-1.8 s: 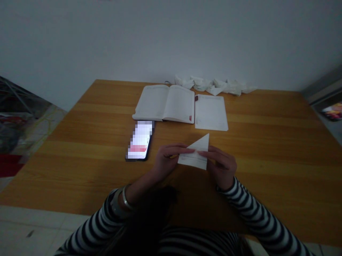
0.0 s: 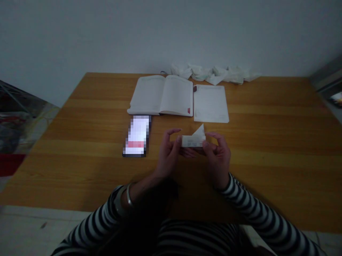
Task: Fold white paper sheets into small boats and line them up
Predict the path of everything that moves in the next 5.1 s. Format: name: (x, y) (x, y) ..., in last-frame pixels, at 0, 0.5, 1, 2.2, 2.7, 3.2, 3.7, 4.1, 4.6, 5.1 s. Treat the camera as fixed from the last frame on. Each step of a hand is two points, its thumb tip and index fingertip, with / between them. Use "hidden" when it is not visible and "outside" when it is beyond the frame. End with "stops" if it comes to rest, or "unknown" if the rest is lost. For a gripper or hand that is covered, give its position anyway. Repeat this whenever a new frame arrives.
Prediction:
folded white paper: (195, 139) (191, 145) (194, 138) (197, 143) (192, 145) (194, 147) (193, 150) (196, 147) (196, 147) (197, 157)
left hand: (181, 137)/(180, 133) (192, 142)/(188, 141) (190, 142)/(193, 147) (196, 150)/(186, 132) (185, 142)/(184, 146) (189, 142)/(189, 140) (186, 144)/(186, 146) (186, 146)/(192, 138) (188, 144)/(187, 149) (190, 150)/(185, 159)
right hand: (205, 142)/(207, 136) (207, 139)/(205, 131) (199, 140)/(204, 147) (201, 137)/(203, 146) (200, 137)/(191, 148) (195, 144)/(193, 149) (193, 145)/(190, 148) (198, 141)/(195, 147) (198, 142)/(193, 142) (191, 150)/(192, 155)

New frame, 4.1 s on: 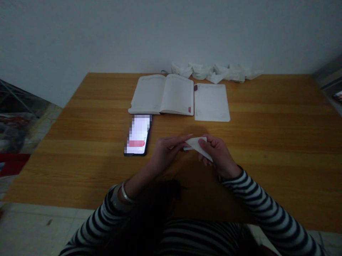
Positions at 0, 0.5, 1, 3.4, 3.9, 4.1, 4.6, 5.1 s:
folded white paper: (197, 146) (197, 146) (198, 156) (195, 144) (195, 145) (195, 145) (184, 140) (192, 140)
left hand: (187, 145)/(193, 137) (189, 143)/(188, 148) (190, 149)/(186, 158) (193, 147)/(199, 144) (194, 149)/(200, 147) (193, 151)/(199, 146) (180, 135)/(179, 145) (181, 139)/(182, 126)
right hand: (199, 139)/(196, 145) (199, 141)/(194, 141) (192, 149)/(193, 154) (196, 140)/(198, 126) (195, 140)/(195, 127) (193, 141)/(195, 126) (202, 137)/(194, 127) (200, 138)/(199, 123)

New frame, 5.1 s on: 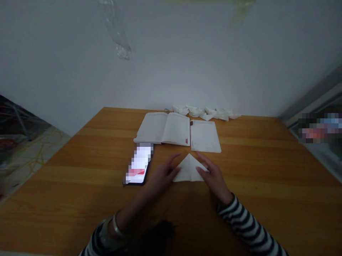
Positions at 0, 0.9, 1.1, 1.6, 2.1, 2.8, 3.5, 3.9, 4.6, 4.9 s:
left hand: (180, 169)/(180, 156) (185, 183)/(187, 172) (185, 183)/(187, 172) (182, 183)/(187, 174) (183, 182)/(187, 175) (184, 180)/(188, 174) (185, 182)/(188, 176) (183, 176)/(185, 177) (178, 167)/(179, 163) (178, 166)/(178, 158)
right hand: (196, 167)/(195, 154) (195, 184)/(189, 169) (195, 183)/(189, 170) (195, 183)/(189, 171) (195, 184)/(189, 172) (195, 184)/(188, 172) (194, 182)/(188, 173) (197, 179)/(189, 173) (198, 165)/(202, 168) (188, 176)/(183, 167)

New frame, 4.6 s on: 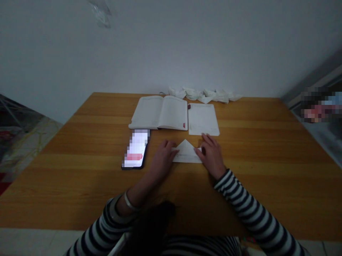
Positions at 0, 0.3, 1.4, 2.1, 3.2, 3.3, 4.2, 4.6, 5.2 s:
folded white paper: (186, 153) (184, 152) (185, 153) (183, 160) (180, 164) (180, 164) (181, 164) (179, 166) (178, 167)
left hand: (176, 151)/(177, 147) (176, 150)/(176, 143) (174, 159)/(180, 144) (170, 149)/(173, 148) (170, 159)/(174, 160) (171, 161)/(177, 160) (180, 171)/(186, 155) (168, 175)/(178, 159) (168, 179)/(175, 161)
right hand: (196, 149)/(200, 151) (186, 159)/(181, 151) (194, 163)/(193, 153) (196, 152)/(192, 162) (188, 159)/(179, 156) (189, 161)/(180, 156) (187, 166)/(182, 155) (187, 167)/(182, 156) (185, 168)/(180, 156)

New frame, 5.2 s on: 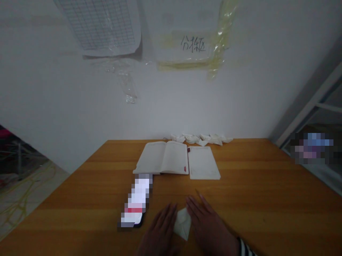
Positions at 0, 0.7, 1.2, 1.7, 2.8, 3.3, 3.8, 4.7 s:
folded white paper: (183, 223) (184, 209) (186, 219) (187, 212) (183, 199) (186, 208) (194, 221) (195, 227)
left hand: (171, 244)/(179, 214) (179, 208)/(183, 207) (179, 209)/(181, 205) (182, 204)/(182, 211) (180, 203)/(184, 190) (184, 201)/(181, 215) (187, 207)/(182, 217) (185, 216)/(182, 226)
right hand: (190, 225)/(184, 207) (187, 208)/(187, 193) (194, 206)/(188, 202) (194, 203)/(194, 208) (193, 200)/(187, 195) (190, 204)/(187, 210) (188, 212)/(192, 219) (186, 215)/(188, 224)

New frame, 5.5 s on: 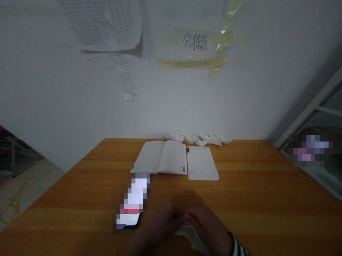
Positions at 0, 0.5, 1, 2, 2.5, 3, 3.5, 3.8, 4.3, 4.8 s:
folded white paper: (192, 236) (198, 224) (193, 223) (190, 211) (191, 201) (190, 203) (188, 202) (180, 228) (177, 230) (178, 233)
left hand: (188, 222)/(181, 233) (178, 215)/(186, 209) (184, 199)/(182, 195) (178, 210)/(180, 215) (174, 203)/(178, 207) (179, 206)/(183, 209) (180, 204)/(183, 201) (185, 215)/(186, 218) (183, 212)/(188, 210) (183, 213)/(186, 215)
right hand: (186, 216)/(186, 225) (192, 202)/(191, 213) (189, 203)/(184, 213) (188, 207)/(184, 211) (189, 204)/(188, 206) (199, 192)/(191, 199) (192, 202)/(189, 204) (184, 215)/(187, 223) (189, 212)/(187, 214) (188, 217)/(187, 208)

